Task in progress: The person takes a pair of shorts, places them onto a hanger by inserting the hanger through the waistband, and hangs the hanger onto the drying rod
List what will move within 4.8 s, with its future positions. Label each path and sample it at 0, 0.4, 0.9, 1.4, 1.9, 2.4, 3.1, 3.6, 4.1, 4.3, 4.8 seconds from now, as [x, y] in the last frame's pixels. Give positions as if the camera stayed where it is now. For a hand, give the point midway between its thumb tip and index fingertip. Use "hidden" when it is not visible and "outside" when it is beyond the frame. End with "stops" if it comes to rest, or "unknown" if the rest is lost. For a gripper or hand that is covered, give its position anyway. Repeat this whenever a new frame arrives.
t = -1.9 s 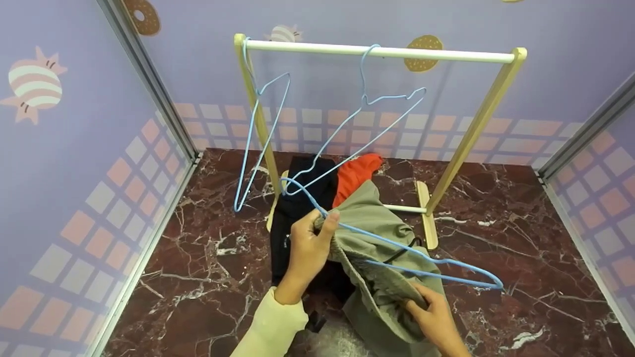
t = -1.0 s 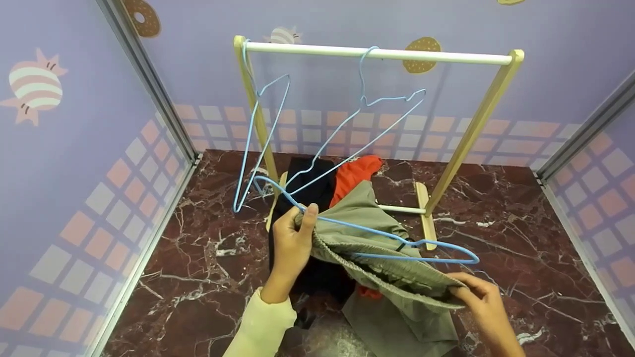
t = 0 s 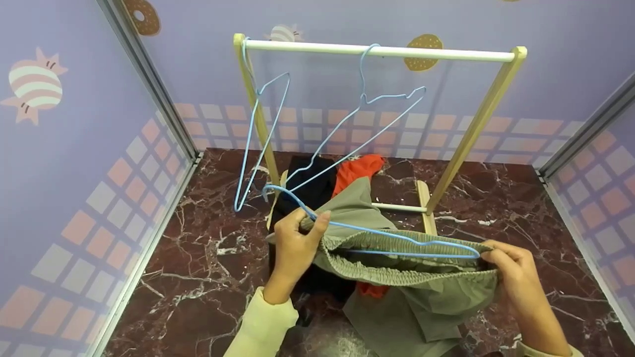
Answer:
olive green shorts: [399, 278] [397, 277] [392, 278] [388, 278] [384, 278] [380, 278] [376, 279] [376, 279] [378, 279] stops
blue wire hanger: [335, 233] [344, 241] [362, 248] [369, 248] [373, 250] [371, 248] [367, 246] [364, 246] [377, 240] [378, 239] [389, 238]
left hand: [318, 220] [330, 226] [351, 233] [360, 235] [365, 237] [362, 236] [356, 230] [354, 235] [337, 232] [335, 232] [320, 233]
right hand: [474, 250] [476, 246] [459, 245] [437, 243] [425, 234] [399, 245] [408, 259] [415, 257] [434, 253] [435, 253] [452, 251]

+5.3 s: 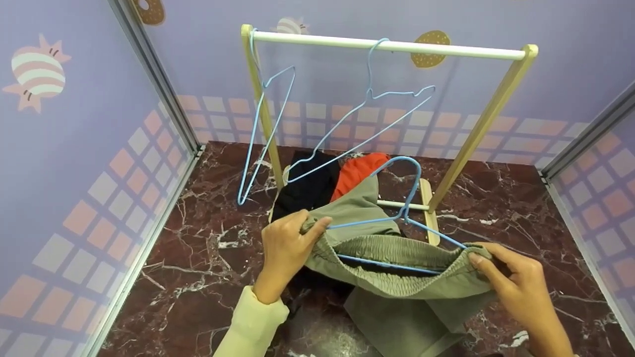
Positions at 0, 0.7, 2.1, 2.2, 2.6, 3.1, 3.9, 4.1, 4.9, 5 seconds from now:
olive green shorts: [392, 278] [399, 270] [396, 274] [397, 274] [406, 276] [422, 277] [437, 265] [442, 257] [458, 231] [457, 228]
blue wire hanger: [402, 232] [393, 227] [397, 240] [398, 239] [413, 234] [444, 224] [483, 194] [493, 189] [527, 154] [524, 150]
left hand: [312, 226] [297, 219] [309, 226] [307, 223] [315, 216] [317, 206] [351, 216] [354, 222] [351, 228] [350, 227]
right hand: [468, 249] [491, 246] [472, 276] [473, 275] [481, 269] [507, 263] [528, 263] [536, 262] [539, 234] [535, 228]

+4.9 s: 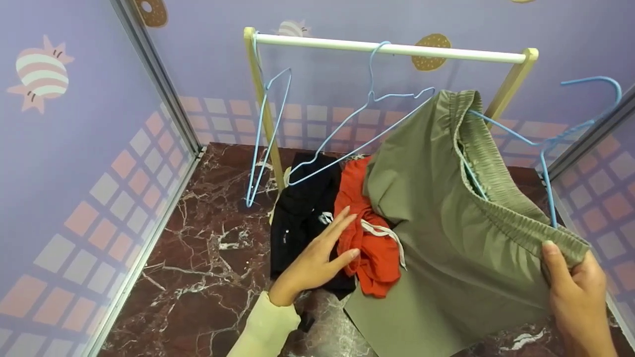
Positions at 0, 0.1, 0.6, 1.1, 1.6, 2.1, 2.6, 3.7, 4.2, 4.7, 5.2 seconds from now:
olive green shorts: [458, 233] [456, 230] [442, 212] [433, 208] [429, 211] [429, 212] [429, 212] [428, 204] stops
blue wire hanger: [528, 157] [524, 152] [497, 120] [483, 112] [470, 116] [467, 121] stops
orange shorts with white drawstring: [367, 233] [367, 233] [367, 233] [367, 233] [367, 233] [367, 233] [367, 233] [367, 233] [360, 223] [357, 223] [354, 224]
left hand: [352, 229] [351, 229] [352, 232] [352, 237] [350, 248] [350, 246] [347, 247] [343, 249] [343, 249] [349, 248] [359, 250]
right hand: [539, 236] [536, 230] [509, 192] [495, 175] [482, 173] [480, 178] [478, 185] [473, 230] [497, 239] [440, 242] [388, 251]

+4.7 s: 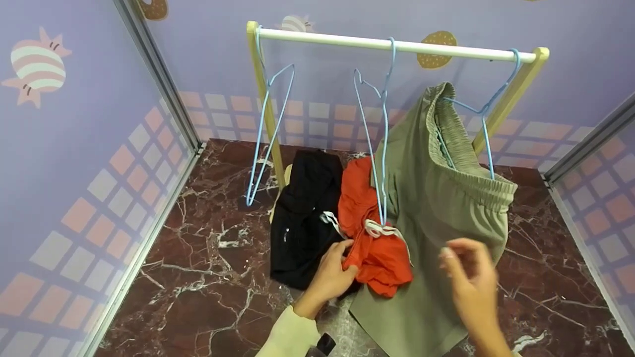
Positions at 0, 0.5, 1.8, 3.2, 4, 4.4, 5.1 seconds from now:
orange shorts with white drawstring: [371, 233] [371, 234] [373, 232] [396, 252] [401, 257] [397, 257] [395, 258]
left hand: [351, 248] [361, 251] [387, 261] [371, 249] [350, 233] [347, 230] [348, 241]
right hand: [444, 244] [390, 252] [388, 243] [429, 236] [434, 239] [424, 247] [420, 256]

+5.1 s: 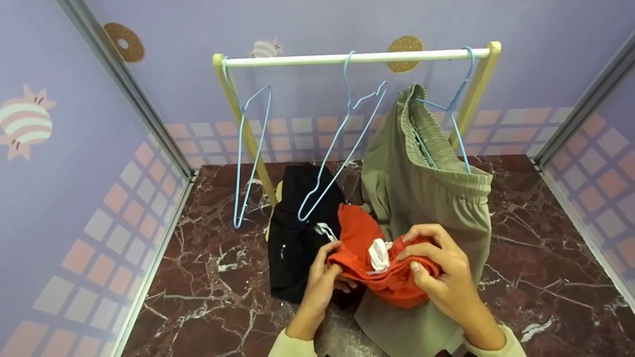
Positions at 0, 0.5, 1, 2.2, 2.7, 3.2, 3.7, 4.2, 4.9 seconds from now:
orange shorts with white drawstring: [382, 262] [384, 263] [385, 265] [376, 279] [368, 279] [356, 286] [356, 290] [354, 293] [352, 296]
left hand: [340, 250] [340, 260] [339, 269] [314, 274] [304, 274] [300, 257] [309, 252] stops
right hand: [402, 257] [406, 251] [405, 253] [426, 225] [409, 230] [390, 252] [388, 257] [390, 258] [370, 252]

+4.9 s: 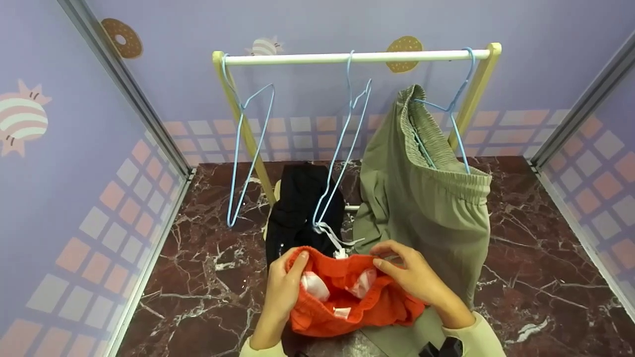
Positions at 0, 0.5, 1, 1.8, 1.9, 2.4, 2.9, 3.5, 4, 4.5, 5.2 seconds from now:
blue wire hanger: [346, 139] [346, 139] [346, 139] [346, 139] [346, 139] [346, 140] [348, 142] [349, 143] [355, 135] [361, 136] [359, 154]
right hand: [368, 252] [362, 228] [353, 207] [338, 197] [337, 196] [328, 191] [325, 191] [336, 191] [347, 186] [354, 191] [354, 212]

